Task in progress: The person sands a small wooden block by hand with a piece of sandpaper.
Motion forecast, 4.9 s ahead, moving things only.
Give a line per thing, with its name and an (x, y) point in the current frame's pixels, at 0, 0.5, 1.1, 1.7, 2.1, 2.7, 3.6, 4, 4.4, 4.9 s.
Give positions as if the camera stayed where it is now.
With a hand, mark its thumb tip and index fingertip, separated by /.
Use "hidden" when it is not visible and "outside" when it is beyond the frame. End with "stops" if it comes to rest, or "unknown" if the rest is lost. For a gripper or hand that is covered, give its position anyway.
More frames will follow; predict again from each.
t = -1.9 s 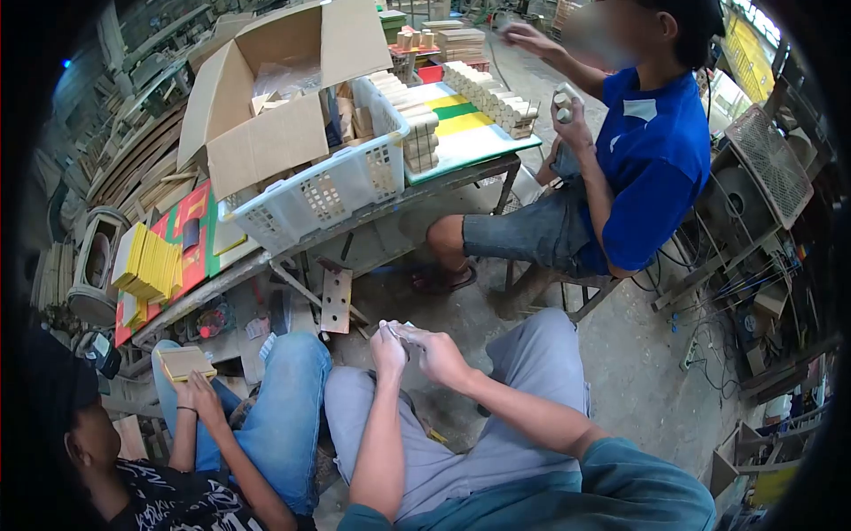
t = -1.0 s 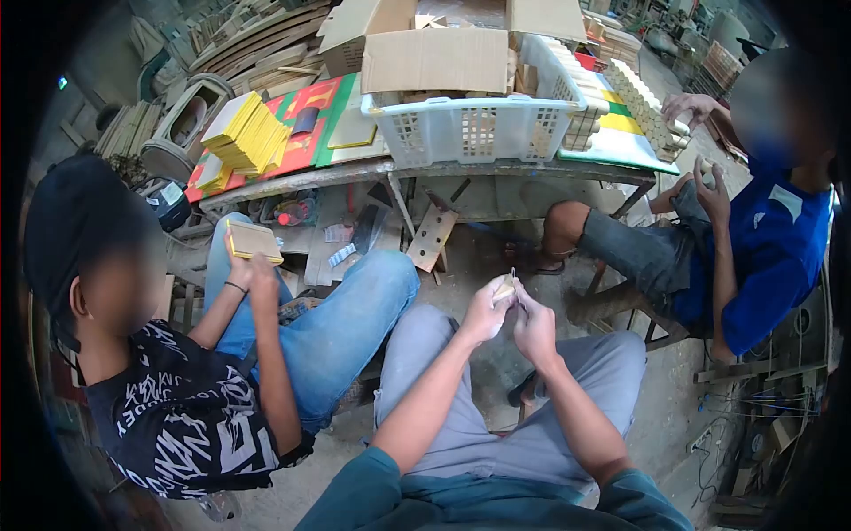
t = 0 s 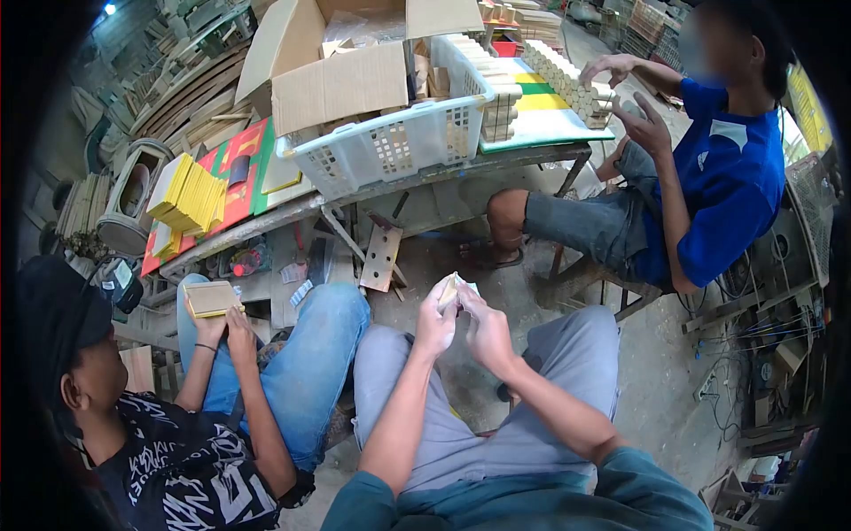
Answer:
piece of sandpaper: (464, 287) (464, 285) (463, 286) (463, 284) (460, 288) (459, 289) (469, 279) (463, 279) (459, 279) (473, 250)
right hand: (467, 313)/(462, 285) (467, 316)/(462, 285) (468, 313)/(459, 284) (472, 310)/(459, 283) (466, 315)/(456, 289) (460, 318)/(454, 291) (471, 313)/(465, 282) (468, 306)/(461, 278) (469, 312)/(455, 287) (491, 278)/(479, 255)

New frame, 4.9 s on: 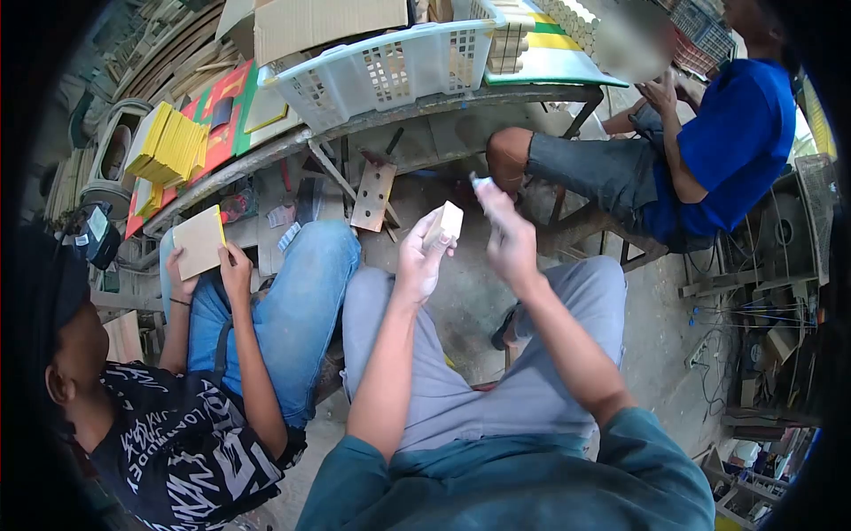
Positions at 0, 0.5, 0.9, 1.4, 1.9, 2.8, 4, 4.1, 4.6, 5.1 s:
piece of sandpaper: (477, 183) (479, 198) (471, 200) (469, 205) (475, 198) (461, 211) (462, 207) (472, 206) (471, 212) (468, 214)
right hand: (495, 215)/(484, 189) (496, 221)/(483, 194) (484, 233)/(470, 202) (483, 242)/(470, 211) (489, 228)/(478, 197) (476, 249)/(458, 218) (477, 244)/(462, 214) (482, 239)/(469, 208) stops

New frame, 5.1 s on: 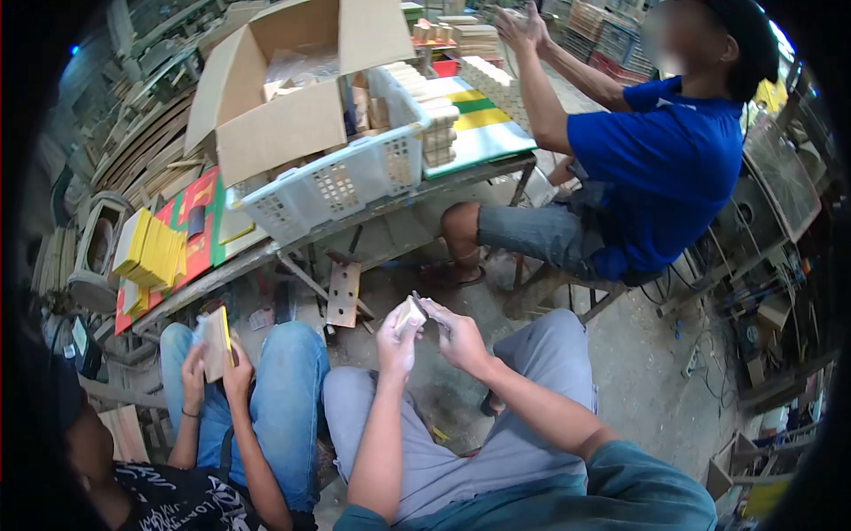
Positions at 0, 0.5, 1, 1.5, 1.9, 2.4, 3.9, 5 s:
piece of sandpaper: (424, 305) (417, 306) (414, 311) (407, 306) (420, 291) (434, 301) (421, 295) (423, 309)
right hand: (442, 327)/(425, 304) (437, 326)/(418, 304) (430, 339)/(414, 313) (424, 336)/(407, 314) (439, 323)/(420, 301) (446, 317)/(428, 297) (437, 321)/(423, 295) (441, 329)/(421, 306)

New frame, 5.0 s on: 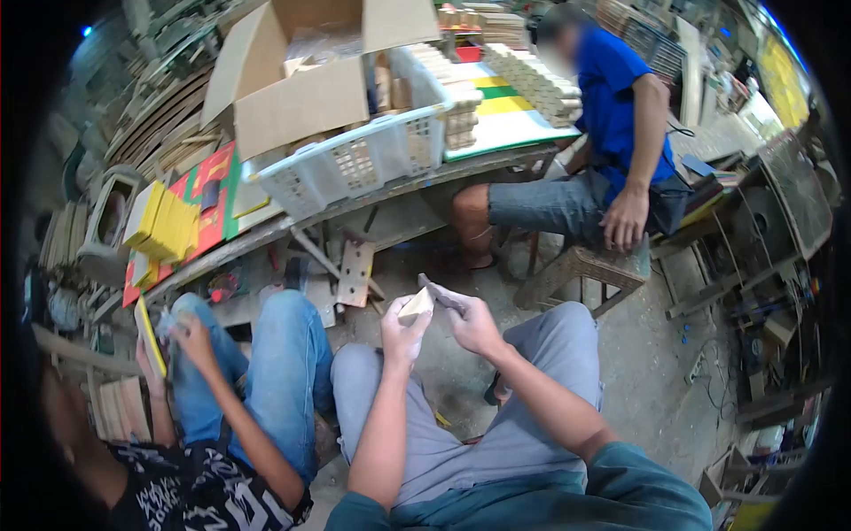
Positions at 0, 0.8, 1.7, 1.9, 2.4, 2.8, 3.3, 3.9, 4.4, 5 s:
piece of sandpaper: (436, 292) (435, 289) (432, 284) (433, 285) (428, 298) (434, 290) (430, 293) (433, 279) (430, 289) (446, 270)
left hand: (434, 312)/(424, 298) (441, 306)/(430, 297) (427, 311)/(425, 297) (427, 311)/(424, 297) (418, 302)/(414, 291) (430, 308)/(424, 292) (423, 306)/(420, 294) (429, 309)/(427, 294) (416, 306)/(412, 293) (428, 307)/(423, 292)
right hand: (453, 313)/(435, 289) (453, 314)/(437, 287) (443, 316)/(431, 284) (444, 317)/(431, 285) (443, 327)/(427, 301) (446, 315)/(430, 288) (440, 320)/(427, 296) (442, 311)/(429, 278) (440, 320)/(428, 291) (454, 298)/(441, 273)

